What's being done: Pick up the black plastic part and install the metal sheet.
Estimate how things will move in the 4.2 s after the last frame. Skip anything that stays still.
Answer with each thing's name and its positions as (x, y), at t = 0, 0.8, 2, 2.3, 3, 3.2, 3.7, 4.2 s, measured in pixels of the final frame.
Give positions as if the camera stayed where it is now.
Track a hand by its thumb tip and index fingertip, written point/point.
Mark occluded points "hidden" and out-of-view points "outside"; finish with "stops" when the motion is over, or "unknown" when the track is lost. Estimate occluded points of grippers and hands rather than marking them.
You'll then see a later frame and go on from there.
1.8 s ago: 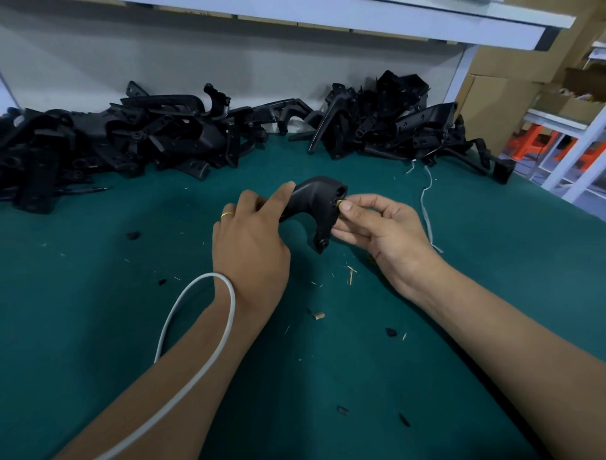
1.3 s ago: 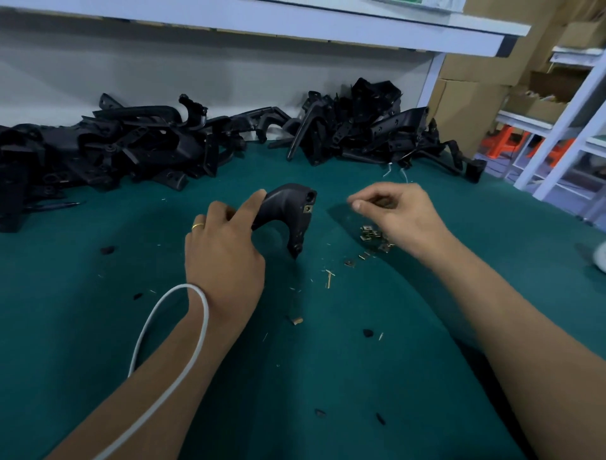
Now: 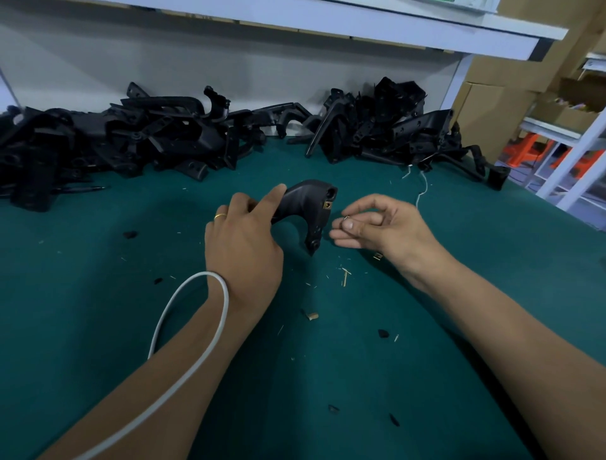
small brass sheet metal clip: (343, 220) (326, 232) (327, 230) (327, 228) (328, 228) (329, 226) (326, 226) (328, 239)
right hand: (345, 227)/(345, 218) (329, 239)/(329, 237) (331, 232)/(330, 231) (332, 231)/(332, 229) (334, 230)/(333, 228) (335, 229)/(334, 227) (330, 230)/(329, 229) (329, 240)/(329, 241)

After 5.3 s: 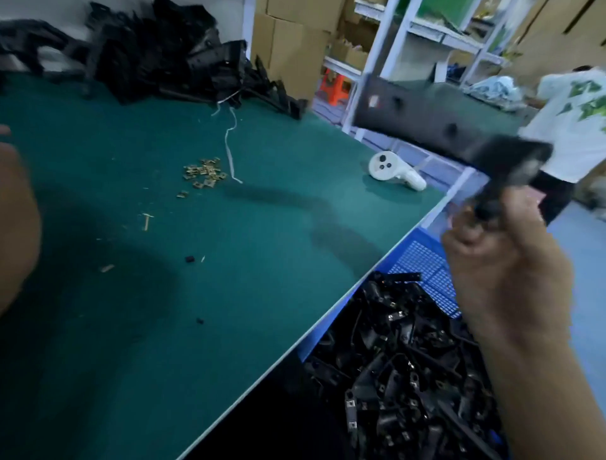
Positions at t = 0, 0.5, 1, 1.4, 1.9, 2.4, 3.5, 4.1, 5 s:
curved black plastic bracket: hidden hidden hidden hidden hidden hidden (26, 176) (84, 174) (86, 180)

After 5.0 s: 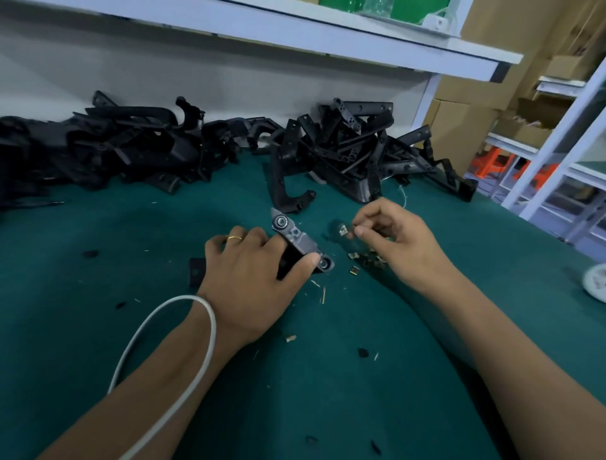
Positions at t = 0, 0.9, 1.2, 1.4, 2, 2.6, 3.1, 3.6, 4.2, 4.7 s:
curved black plastic bracket: (292, 248) (298, 255) (298, 255) (299, 255) (280, 241) (243, 227) (241, 226) (267, 236) (280, 242) (284, 240)
small brass sheet metal clip: (344, 230) (308, 232) (307, 231) (307, 232) (278, 227) (237, 214) (234, 213) (264, 223) (278, 226) (281, 225)
left hand: (315, 252)/(287, 259) (318, 259)/(293, 258) (318, 261)/(297, 257) (318, 259)/(297, 256) (294, 240)/(263, 252) (258, 228)/(226, 254) (255, 225)/(224, 249) (280, 236)/(250, 261) (296, 249)/(271, 253) (298, 247)/(269, 254)
right hand: (358, 230)/(358, 227) (315, 239)/(315, 227) (317, 235)/(315, 223) (316, 236)/(314, 225) (328, 228)/(313, 217) (294, 262)/(293, 258) (281, 268)/(276, 254) (319, 253)/(313, 248) (307, 232)/(309, 233) (311, 232)/(311, 233)

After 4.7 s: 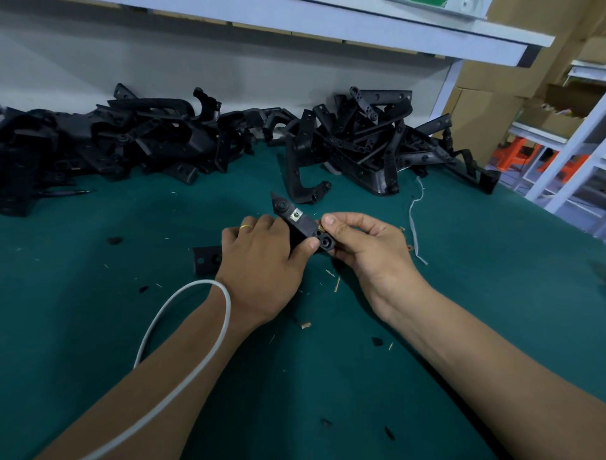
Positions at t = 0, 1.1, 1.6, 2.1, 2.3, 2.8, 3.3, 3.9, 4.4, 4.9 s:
curved black plastic bracket: (299, 230) (335, 253) (341, 264) hidden hidden hidden hidden hidden hidden hidden
curved black plastic bracket: (294, 183) (294, 183) (294, 183) (294, 183) (294, 183) (294, 183) (294, 183) (293, 178) (248, 190) (305, 231)
small brass sheet metal clip: (296, 214) (335, 238) (342, 251) hidden hidden hidden hidden hidden hidden hidden
small brass sheet metal clip: (321, 227) (357, 263) (359, 278) hidden hidden hidden hidden hidden hidden hidden
left hand: (314, 237)/(285, 243) (345, 267)/(315, 256) unknown
right hand: (327, 222)/(326, 223) (374, 281)/(374, 264) (370, 293)/(368, 281) unknown

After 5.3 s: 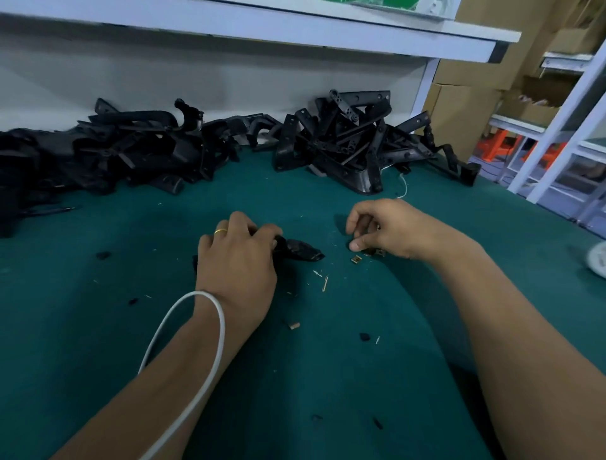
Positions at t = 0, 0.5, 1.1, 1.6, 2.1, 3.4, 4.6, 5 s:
curved black plastic bracket: (294, 249) (298, 237) (293, 233) (292, 237) (285, 227) (288, 226) (285, 229) (292, 231)
small brass sheet metal clip: hidden (358, 240) (295, 212) (289, 227) (280, 210) (280, 210) (280, 213) (285, 217)
small brass sheet metal clip: hidden hidden hidden hidden (356, 260) (298, 212) (303, 227) (307, 233)
left hand: (261, 240)/(272, 227) (287, 243)/(268, 227) (268, 239)/(267, 227) (263, 234)/(263, 234) (258, 234)/(260, 229) (257, 233)/(259, 230) (256, 234)/(260, 234) (263, 236)/(268, 225)
right hand: (352, 248)/(351, 237) (360, 235)/(354, 232) (301, 214)/(306, 205) (297, 227)/(294, 217) (362, 267)/(357, 254) (303, 214)/(298, 208) (301, 234)/(299, 227) (295, 244)/(305, 226)

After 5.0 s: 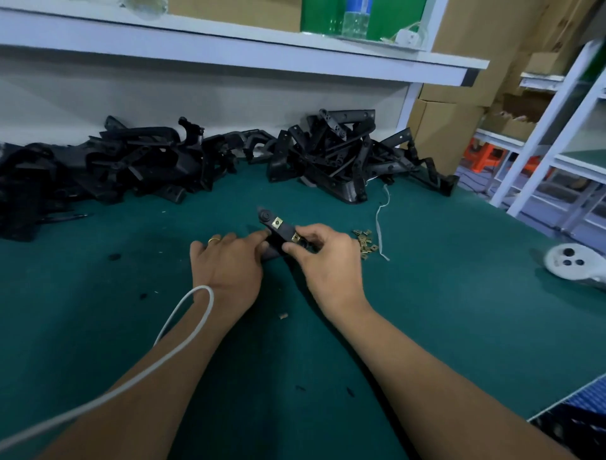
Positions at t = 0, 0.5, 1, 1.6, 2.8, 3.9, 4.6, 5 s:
curved black plastic bracket: (343, 188) (343, 188) (343, 188) (343, 188) (277, 244) (277, 240) (289, 239) (292, 237)
small brass sheet metal clip: hidden hidden hidden hidden (341, 256) (332, 257) (285, 222) (282, 225)

